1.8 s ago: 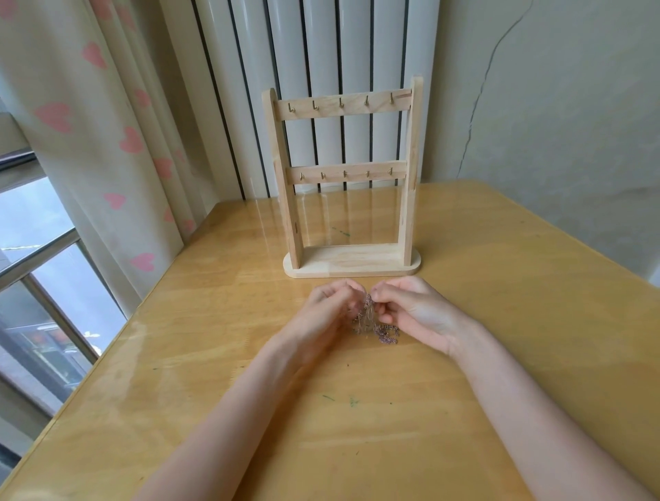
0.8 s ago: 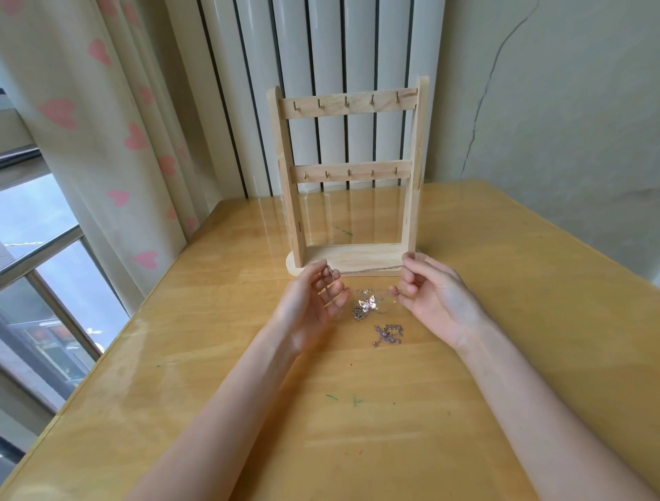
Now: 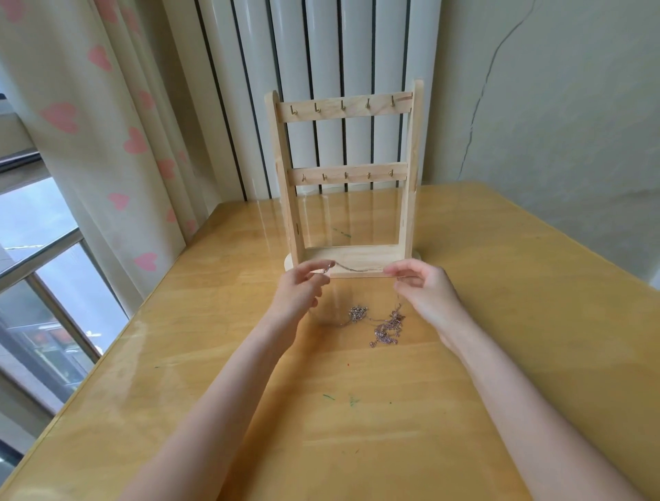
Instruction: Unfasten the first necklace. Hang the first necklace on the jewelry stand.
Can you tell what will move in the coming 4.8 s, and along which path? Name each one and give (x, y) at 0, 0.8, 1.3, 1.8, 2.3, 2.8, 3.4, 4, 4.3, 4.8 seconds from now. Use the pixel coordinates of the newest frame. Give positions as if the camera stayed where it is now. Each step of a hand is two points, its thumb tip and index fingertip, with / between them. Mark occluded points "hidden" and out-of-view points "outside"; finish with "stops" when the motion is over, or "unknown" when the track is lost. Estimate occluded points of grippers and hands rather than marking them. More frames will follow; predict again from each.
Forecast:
thin silver necklace with pendant: (363, 271) (316, 295) (359, 293) (333, 286) (330, 289) (328, 299) (345, 260) (326, 286) (347, 281) (307, 214)
left hand: (324, 279)/(336, 264) (375, 316)/(378, 310) (363, 255)/(383, 255) (352, 245)/(359, 250) (342, 233)/(346, 241) (343, 239)/(340, 246) (250, 171)/(280, 171) (349, 146)/(380, 181) (305, 140)/(332, 174) (288, 102)/(301, 114)
right hand: (396, 286)/(382, 274) (382, 316)/(386, 318) (357, 266)/(351, 262) (349, 231)/(345, 232) (348, 211)/(342, 217) (365, 184)/(357, 190) (424, 233)/(408, 233) (381, 153)/(347, 177) (324, 166)/(316, 196) (303, 107)/(303, 115)

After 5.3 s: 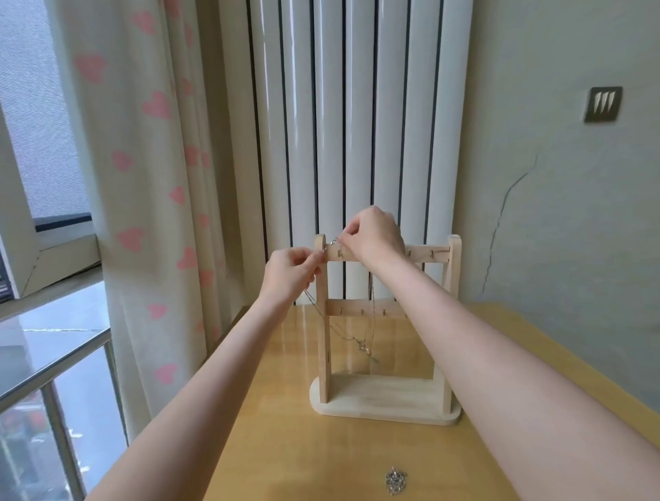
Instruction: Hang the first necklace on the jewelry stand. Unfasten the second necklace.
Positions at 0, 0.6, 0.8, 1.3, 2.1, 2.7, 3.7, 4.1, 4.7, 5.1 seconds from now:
sparkly silver chain necklace: (396, 480) (396, 480) (396, 480) (396, 480) (396, 480) (396, 480) (403, 438) (392, 443) (394, 443) (395, 432)
left hand: (319, 248)/(325, 263) (326, 292)/(335, 302) (327, 309)/(334, 314) (333, 346)/(335, 352) (332, 380)/(330, 387) (371, 439)/(362, 441) (396, 441)/(402, 453) (385, 429)/(386, 435) (386, 430)/(398, 441) (394, 432)/(388, 436)
right hand: (345, 233)/(341, 237) (357, 268)/(351, 272) (357, 291)/(356, 302) (348, 348)/(350, 353) (336, 393)/(339, 391) (392, 449)/(388, 452) (404, 429)/(408, 417) (395, 436)/(396, 419) (397, 434)/(388, 427) (405, 426)/(400, 425)

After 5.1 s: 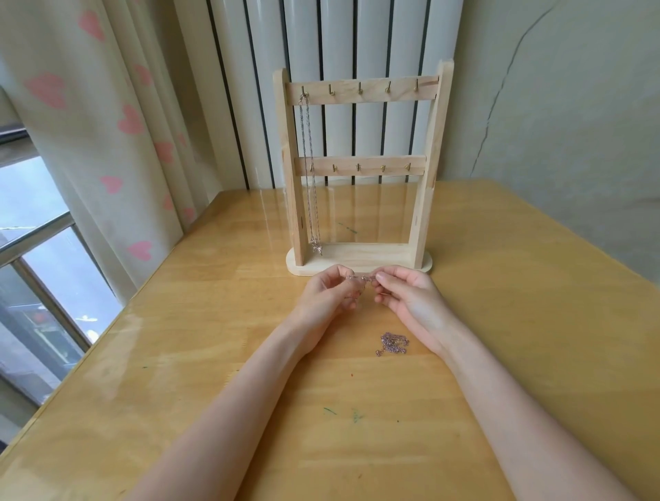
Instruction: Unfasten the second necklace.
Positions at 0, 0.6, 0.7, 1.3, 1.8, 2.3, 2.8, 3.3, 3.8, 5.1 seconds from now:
sparkly silver chain necklace: (364, 281) (361, 288) (362, 288) (369, 280) (372, 294) (371, 298) (371, 298) (367, 293) (363, 295) (360, 295)
left hand: (364, 281)/(356, 283) (362, 276)/(361, 280) (362, 276)/(364, 284) (358, 273)/(362, 287) (367, 285)/(368, 284) (365, 288)/(361, 277) (365, 299)/(365, 287) (359, 291)/(363, 294) (361, 285)/(363, 292) (358, 282)/(359, 282)
right hand: (375, 276)/(369, 274) (364, 287)/(361, 278) (364, 287)/(364, 280) (376, 279)/(380, 271) (369, 284)/(371, 277) (368, 290)/(369, 272) (372, 301)/(374, 279) (379, 298)/(375, 277) (363, 294)/(368, 292) (361, 289)/(357, 280)

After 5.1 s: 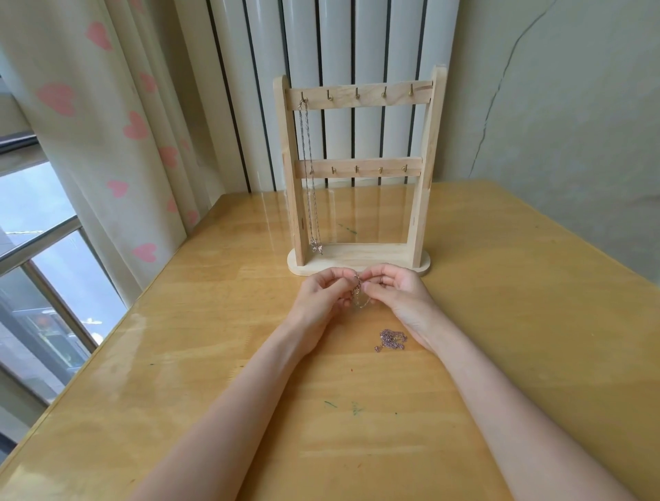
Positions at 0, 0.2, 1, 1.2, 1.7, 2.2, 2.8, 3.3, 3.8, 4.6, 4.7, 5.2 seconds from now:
sparkly silver chain necklace: (359, 293) (368, 293) (367, 292) (359, 292) (375, 291) (367, 286) (372, 287) (359, 284) (372, 291) (349, 265) (349, 264) (364, 282)
left hand: (356, 280)/(358, 280) (364, 289)/(365, 283) (359, 274)/(360, 288) (353, 272)/(355, 283) (356, 284)/(361, 283) (359, 280)/(354, 279) (359, 277)/(364, 277) (349, 269)/(352, 270) (360, 271)/(362, 275) (326, 252)/(326, 261) (328, 250)/(333, 255) (363, 267)/(371, 251)
right hand: (360, 287)/(356, 278) (368, 285)/(364, 281) (369, 285)/(370, 291) (360, 295)/(364, 301) (371, 278)/(375, 285) (374, 276)/(370, 279) (374, 273)/(377, 274) (370, 282)/(373, 279) (386, 274)/(392, 273) (379, 271)/(373, 268) (377, 276)/(370, 270) (364, 281)/(362, 281)

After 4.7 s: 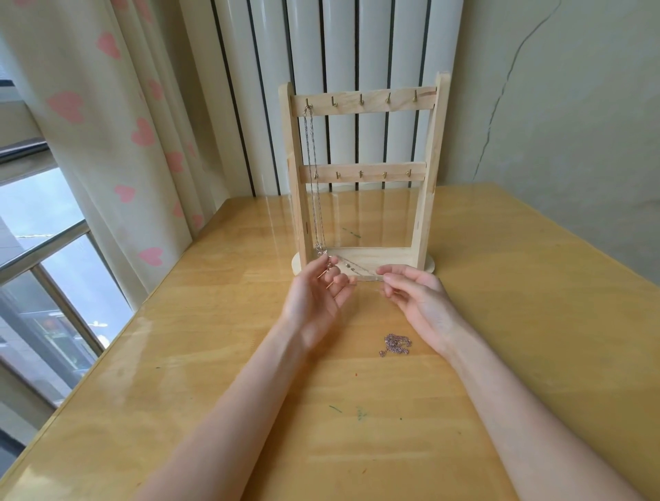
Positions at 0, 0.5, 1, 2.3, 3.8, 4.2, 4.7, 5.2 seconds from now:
sparkly silver chain necklace: (354, 269) (368, 286) (383, 297) (373, 303) (375, 311) (364, 303) (367, 309) (373, 308)
left hand: (333, 255)/(338, 259) (368, 272)/(376, 255) (378, 281)/(382, 271) (367, 284)/(370, 283) (368, 300)/(373, 304) (354, 284)/(357, 293) (362, 295)/(360, 296) (374, 285)/(374, 290)
right hand: (382, 280)/(375, 274) (369, 285)/(366, 285) (382, 271)/(383, 273) (371, 287)/(368, 288) (376, 294)/(379, 303) (369, 287)/(368, 289) (365, 294)/(366, 294) (374, 292)/(375, 293)

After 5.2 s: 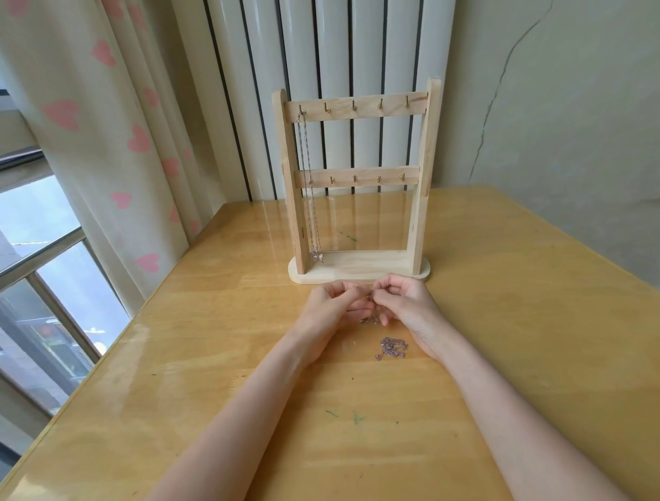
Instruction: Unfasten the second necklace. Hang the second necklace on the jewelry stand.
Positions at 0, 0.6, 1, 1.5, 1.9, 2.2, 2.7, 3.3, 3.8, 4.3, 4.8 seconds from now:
sparkly silver chain necklace: (369, 312) (371, 308) (365, 303) (366, 303) (363, 309) (368, 301) (373, 304) (385, 286) (359, 313) (332, 229) (330, 157)
left hand: (370, 289)/(370, 294) (370, 299)/(361, 287) (338, 269)/(333, 264) (360, 279)/(360, 291) (328, 254)/(364, 291) (315, 250)/(350, 255) (373, 294)/(370, 302) (362, 286)/(362, 295) (356, 270)/(360, 280) (322, 178)/(328, 187) (310, 95)/(322, 115)
right hand: (370, 296)/(371, 297) (368, 294)/(379, 286) (371, 296)/(377, 281) (368, 289)/(377, 273) (365, 302)/(363, 289) (370, 292)/(366, 287) (369, 288)/(368, 276) (399, 271)/(404, 266) (365, 279)/(354, 279) (334, 202)/(334, 197) (335, 81)/(329, 91)

